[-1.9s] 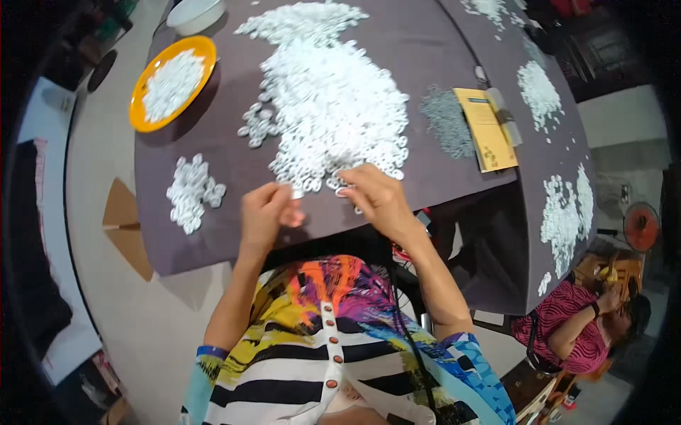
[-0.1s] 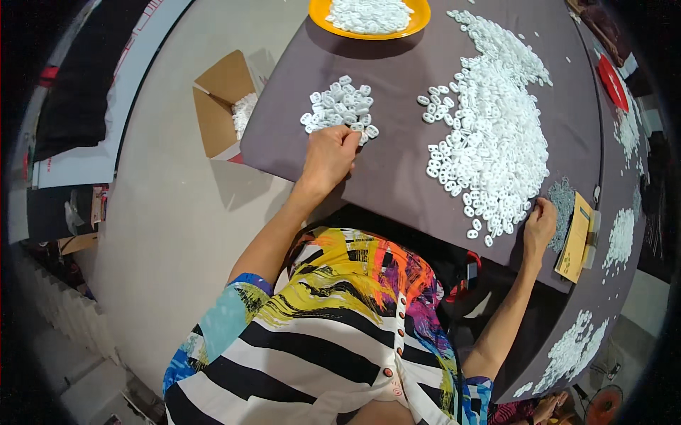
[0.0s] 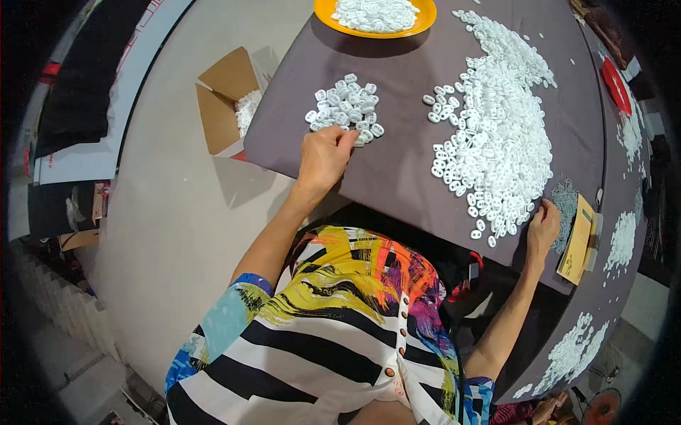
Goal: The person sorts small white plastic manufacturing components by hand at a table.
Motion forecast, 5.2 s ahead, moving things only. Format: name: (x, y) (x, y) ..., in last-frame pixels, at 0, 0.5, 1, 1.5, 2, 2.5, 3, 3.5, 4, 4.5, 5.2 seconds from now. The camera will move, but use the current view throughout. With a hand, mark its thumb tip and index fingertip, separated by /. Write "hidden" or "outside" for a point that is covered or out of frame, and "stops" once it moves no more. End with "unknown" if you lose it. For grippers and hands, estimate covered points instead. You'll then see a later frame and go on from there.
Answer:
small white plastic plunger: hidden hidden hidden hidden hidden hidden hidden hidden (446, 161) (464, 200) (466, 205)
tiny metal spring: hidden hidden hidden hidden hidden hidden (549, 229) (545, 220) (538, 220) (470, 206) (470, 209)
left hand: (352, 133)/(345, 145) (433, 197)/(424, 202) (514, 216)/(512, 222) (538, 218)/(532, 218) (543, 212)/(538, 214) (546, 223)/(539, 219) (489, 176)/(487, 176) (433, 148)/(437, 140) (448, 166)/(449, 159) (461, 200)/(469, 193) (465, 203)/(471, 199)
right hand: (544, 207)/(545, 202) (544, 210)/(544, 207) (520, 220)/(517, 218) (547, 221)/(542, 219) (553, 216)/(546, 216) (551, 222)/(549, 222) (547, 224)/(550, 223) (542, 218)/(546, 217) (535, 220)/(539, 217) (476, 210)/(481, 202) (474, 213)/(478, 204)

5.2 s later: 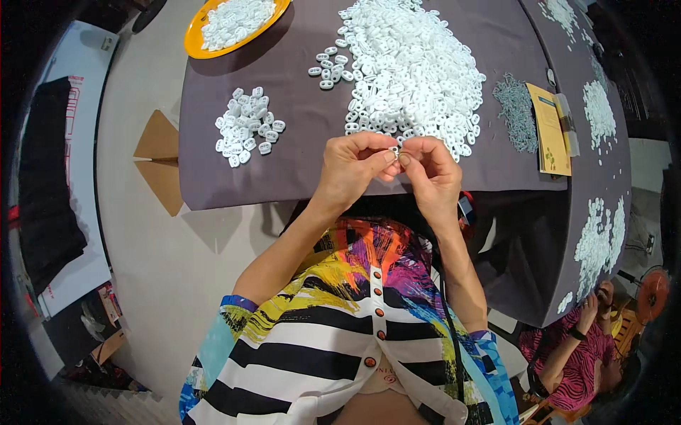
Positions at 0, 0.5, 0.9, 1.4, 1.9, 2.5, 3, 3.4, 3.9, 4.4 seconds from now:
small white plastic plunger: (394, 152) (381, 163) (336, 145) (332, 137) (357, 135) (366, 134) (369, 139) (370, 142) (372, 142) (365, 132)
white oval two-hole plastic housing: hidden hidden hidden hidden (369, 133) (377, 138) (383, 133) (384, 134) (380, 136) (370, 129)
tiny metal spring: (400, 154) (385, 163) hidden hidden hidden hidden hidden hidden hidden hidden
left hand: (390, 151)/(396, 144) (381, 163)/(386, 156) (335, 143)/(337, 139) (329, 136)/(332, 131) (354, 135)/(358, 127) (363, 135)/(366, 127) (367, 138)/(370, 131) (369, 142)/(371, 134) (371, 142)/(373, 135) (364, 133)/(364, 128)
right hand: (406, 156)/(405, 145) (393, 163)/(391, 153) (375, 119)/(368, 111) (359, 99)/(345, 95) (374, 140)/(370, 126) (383, 140)/(377, 129) (392, 135)/(384, 124) (391, 138)/(384, 125) (389, 139)/(384, 128) (378, 135)/(374, 125)

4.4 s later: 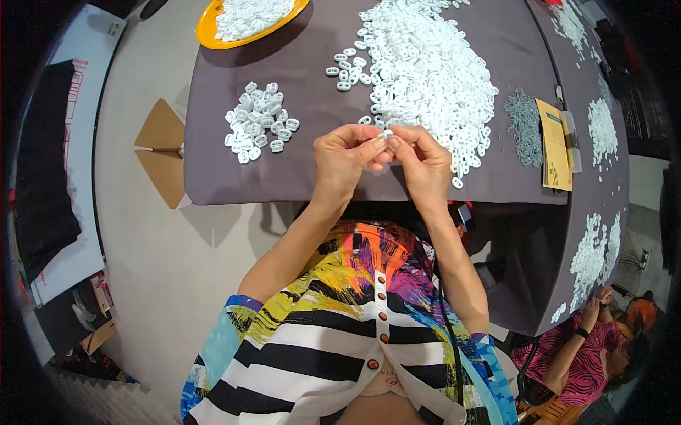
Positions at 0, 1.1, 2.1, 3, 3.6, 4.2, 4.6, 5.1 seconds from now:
white oval two-hole plastic housing: (387, 134) (396, 144) (396, 153) (392, 155) (387, 157) (382, 150) (382, 151) (379, 156)
left hand: (381, 137)/(381, 133) (389, 136)/(392, 135) (388, 145)/(390, 145) (386, 149)/(391, 156) (382, 151)/(385, 155) (375, 145)/(380, 149) (374, 144)/(378, 151) (371, 147)/(373, 153)
right hand: (394, 141)/(391, 130) (397, 156)/(393, 128) (394, 159)/(395, 142) (390, 164)/(391, 146) (386, 163)/(385, 147) (379, 159)/(381, 143) (381, 160)/(383, 142) (380, 166)/(383, 145)

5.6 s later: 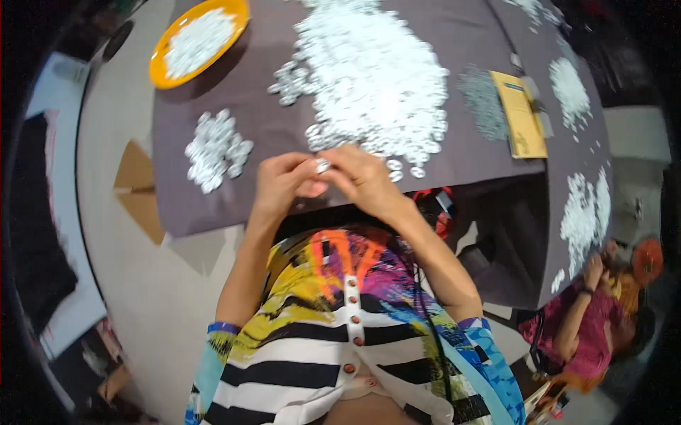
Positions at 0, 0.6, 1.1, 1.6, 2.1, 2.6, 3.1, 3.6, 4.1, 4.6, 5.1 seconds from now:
white oval two-hole plastic housing: (322, 166) (253, 159) stops
small white plastic plunger: hidden hidden hidden hidden hidden hidden hidden (334, 102) (355, 156) (354, 164) (353, 171)
left hand: (313, 160)/(319, 164) (245, 158)/(246, 165) (280, 127)/(279, 124) (333, 85)/(329, 79) (294, 102)/(296, 96) (312, 84)/(315, 82) (328, 92)/(330, 93) (334, 107)/(333, 104) (350, 153)/(352, 142) (350, 161)/(352, 149) (354, 161)/(356, 145)
right hand: (334, 171)/(330, 154) (464, 127)/(466, 125) (468, 125)/(471, 125) (469, 127)/(470, 125) (468, 125)/(470, 124) (468, 126)/(470, 124) (468, 125)/(469, 124) (471, 127)/(471, 125) (371, 153)/(367, 146) (366, 160)/(359, 153) (361, 160)/(357, 152)

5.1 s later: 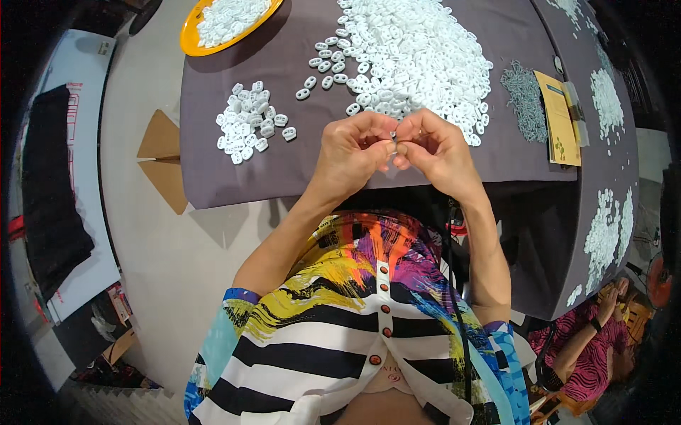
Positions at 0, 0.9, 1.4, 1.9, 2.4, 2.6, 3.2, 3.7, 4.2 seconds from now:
small white plastic plunger: (393, 155) (388, 145) (382, 157) (342, 145) (342, 142) (345, 141) (372, 140) (376, 142) (378, 142)
white oval two-hole plastic housing: hidden hidden hidden (357, 121) (357, 126) (361, 128) (382, 134) (390, 133) (388, 130)
tiny metal spring: (397, 145) (392, 143) (386, 157) hidden hidden hidden hidden hidden hidden
left hand: (395, 145)/(398, 129) (386, 142)/(386, 129) (380, 156)/(379, 145) (339, 142)/(341, 140) (337, 140)/(339, 138) (341, 139)/(343, 137) (368, 135)/(370, 131) (374, 138)/(375, 134) (375, 140)/(375, 136)
right hand: (402, 145)/(399, 136) (400, 142)/(399, 134) (396, 153)/(393, 150) (372, 127)/(371, 124) (366, 127)/(364, 118) (367, 132)/(368, 127) (387, 139)/(383, 121) (395, 137)/(390, 119) (396, 134)/(393, 123)

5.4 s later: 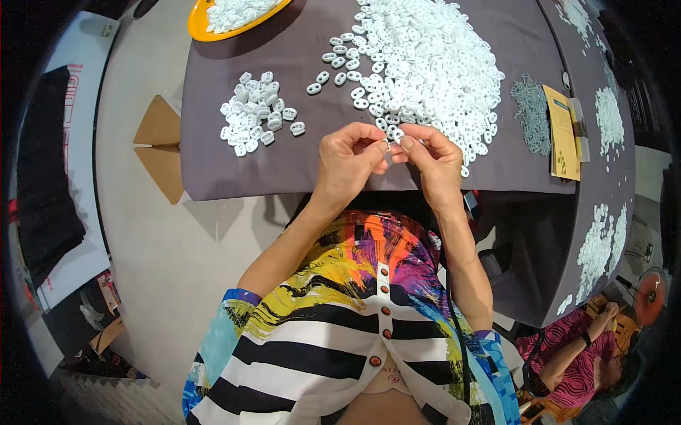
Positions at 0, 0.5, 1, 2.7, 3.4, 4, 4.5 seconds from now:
white oval two-hole plastic housing: hidden (396, 137) (394, 133) (392, 144) (396, 148) stops

